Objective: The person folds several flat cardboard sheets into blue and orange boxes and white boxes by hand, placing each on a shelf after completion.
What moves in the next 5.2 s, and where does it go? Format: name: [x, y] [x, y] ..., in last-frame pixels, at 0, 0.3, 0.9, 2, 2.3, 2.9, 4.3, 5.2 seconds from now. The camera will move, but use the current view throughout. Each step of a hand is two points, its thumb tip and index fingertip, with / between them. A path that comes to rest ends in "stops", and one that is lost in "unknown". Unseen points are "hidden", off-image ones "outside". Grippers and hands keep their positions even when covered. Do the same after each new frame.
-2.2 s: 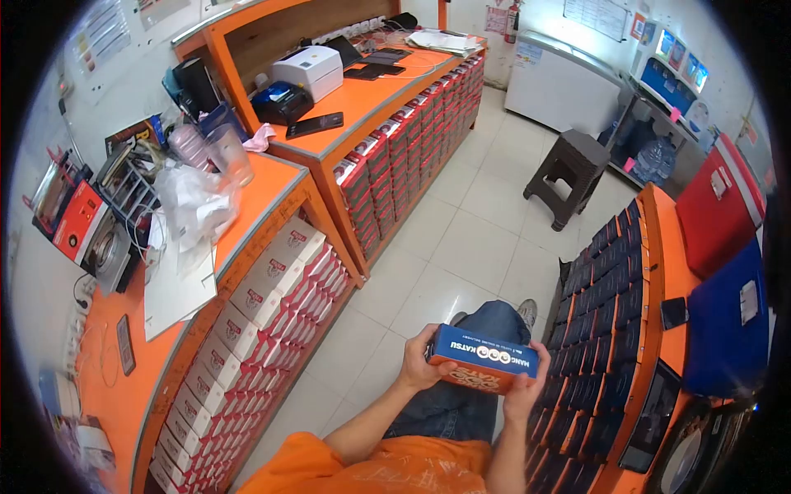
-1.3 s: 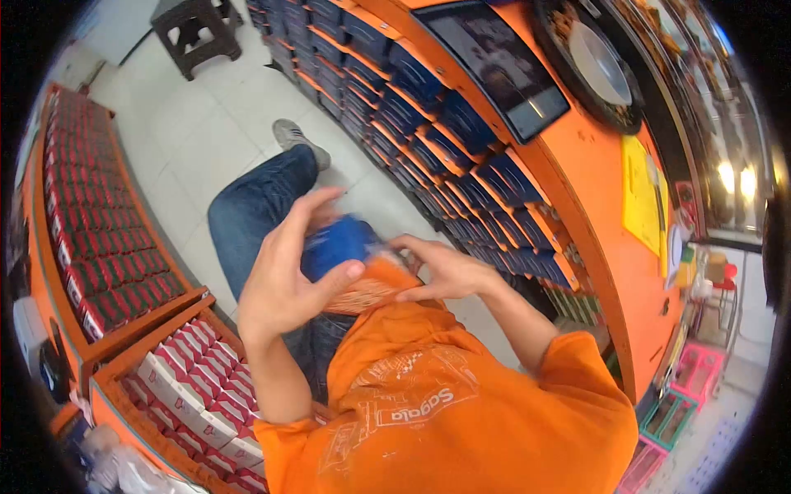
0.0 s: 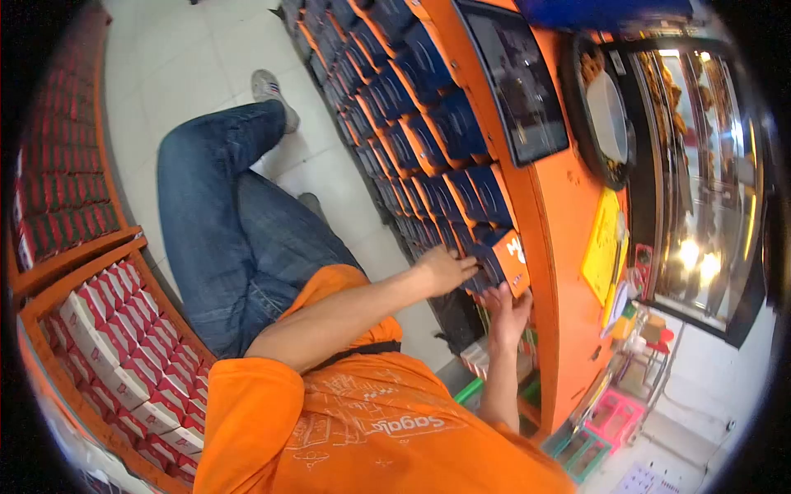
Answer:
blue and orange folding box with white inside: hidden hidden hidden hidden hidden [181, 244] [144, 229] [143, 257]
left hand: [451, 276]/[472, 267] [379, 311]/[387, 294] [92, 451]/[102, 470] unknown
right hand: [505, 280]/[517, 276] [493, 274]/[486, 295] [157, 300]/[171, 300] [172, 311]/[181, 309] [170, 314]/[180, 309] [229, 208]/[245, 213] [188, 233]/[185, 175] [247, 121]/[212, 128]

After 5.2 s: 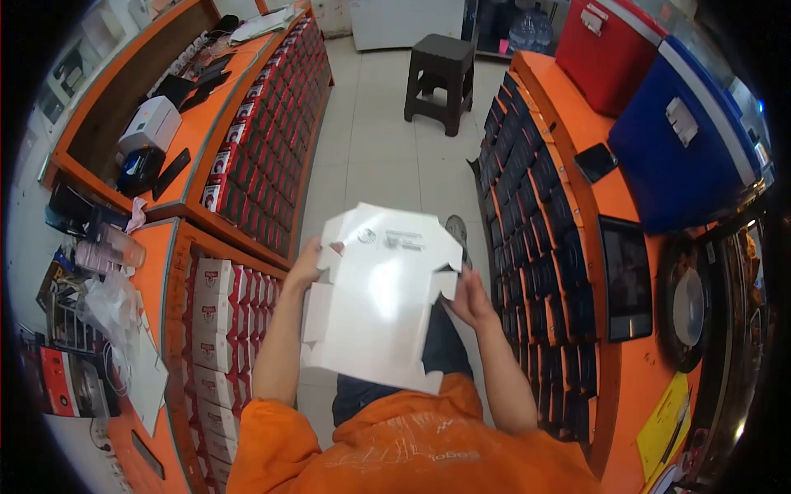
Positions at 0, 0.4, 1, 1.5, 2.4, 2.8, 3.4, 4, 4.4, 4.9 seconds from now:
blue and orange folding box with white inside: [381, 296] [397, 316] [392, 297] [385, 276] [383, 272] [386, 275] [398, 281] [391, 300] [380, 323] [381, 322]
left hand: [343, 243]/[346, 247] [392, 260]/[368, 245] [362, 349]/[348, 331] [354, 318]/[333, 305] [380, 353]/[380, 319] [383, 346]/[381, 324] [358, 321]/[362, 309] [333, 299]/[346, 290] [337, 359]/[343, 347] [327, 349]/[330, 339]
right hand: [473, 263]/[444, 253] [385, 259]/[418, 231] [415, 354]/[433, 327] [435, 324]/[451, 297] [433, 332]/[420, 317] [434, 329]/[429, 323] [448, 302]/[444, 297] [477, 309]/[455, 296] [443, 347]/[435, 336] [432, 259]/[442, 223]

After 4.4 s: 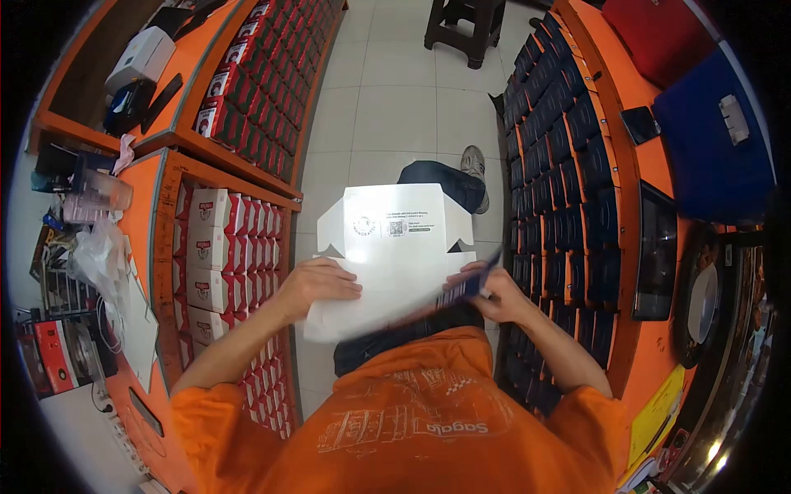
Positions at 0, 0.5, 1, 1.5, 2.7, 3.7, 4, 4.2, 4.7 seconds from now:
blue and orange folding box with white inside: [395, 263] [396, 262] [396, 321] [397, 298] [343, 214] [353, 217] [374, 286] [365, 292] [336, 272]
left hand: [343, 304]/[351, 290] [332, 291]/[336, 280] [332, 316]/[333, 309] [320, 340]/[355, 318] [338, 233]/[344, 213] [422, 319]/[412, 249] [365, 310]/[354, 319] [354, 318]/[348, 329] [337, 350]/[337, 331]
right hand: [463, 296]/[455, 283] [463, 194]/[476, 154] [410, 317]/[388, 305] [474, 319]/[465, 306] [386, 316]/[405, 289] [399, 296]/[441, 272] [397, 310]/[398, 281] [385, 299]/[391, 269] [390, 330]/[378, 231]

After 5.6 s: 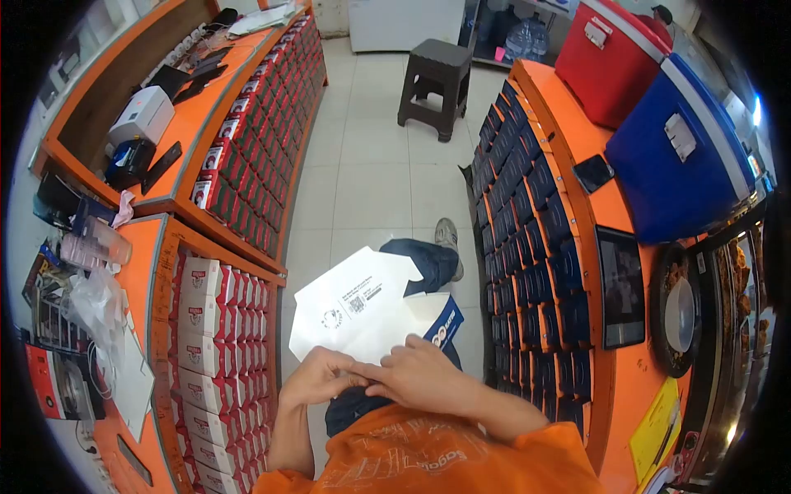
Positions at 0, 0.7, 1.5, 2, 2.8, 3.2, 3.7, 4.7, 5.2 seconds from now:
blue and orange folding box with white inside: [374, 321] [338, 350] [354, 342] [367, 355] [379, 373] [377, 388] [482, 385] [566, 469] [565, 463]
left hand: [364, 379]/[372, 370] [319, 333]/[320, 315] [374, 318]/[372, 314] [288, 371]/[334, 355] [356, 388]/[371, 320] [365, 391]/[373, 314] [455, 347]/[483, 322] [472, 345]/[477, 342] [449, 343]/[456, 335]
right hand: [371, 388]/[369, 369] [364, 378]/[360, 342] [410, 353]/[384, 317] [407, 351]/[401, 299] [400, 378]/[368, 325] [410, 372]/[378, 342] [480, 406]/[480, 377] [570, 485]/[571, 479] [571, 487]/[564, 474]

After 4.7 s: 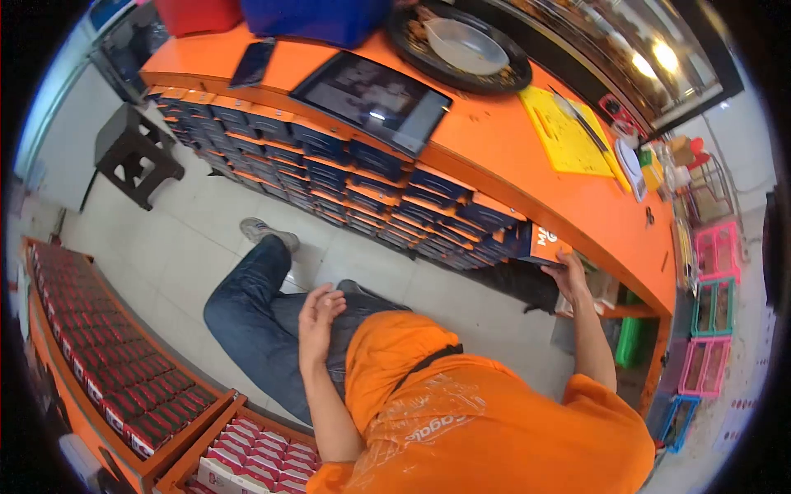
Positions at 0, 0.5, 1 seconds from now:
left hand: [328, 294]/[331, 283] [312, 318]/[309, 304] [345, 395]/[343, 382]
right hand: [560, 249]/[554, 243] [564, 248]/[544, 246] [326, 349]/[327, 348]

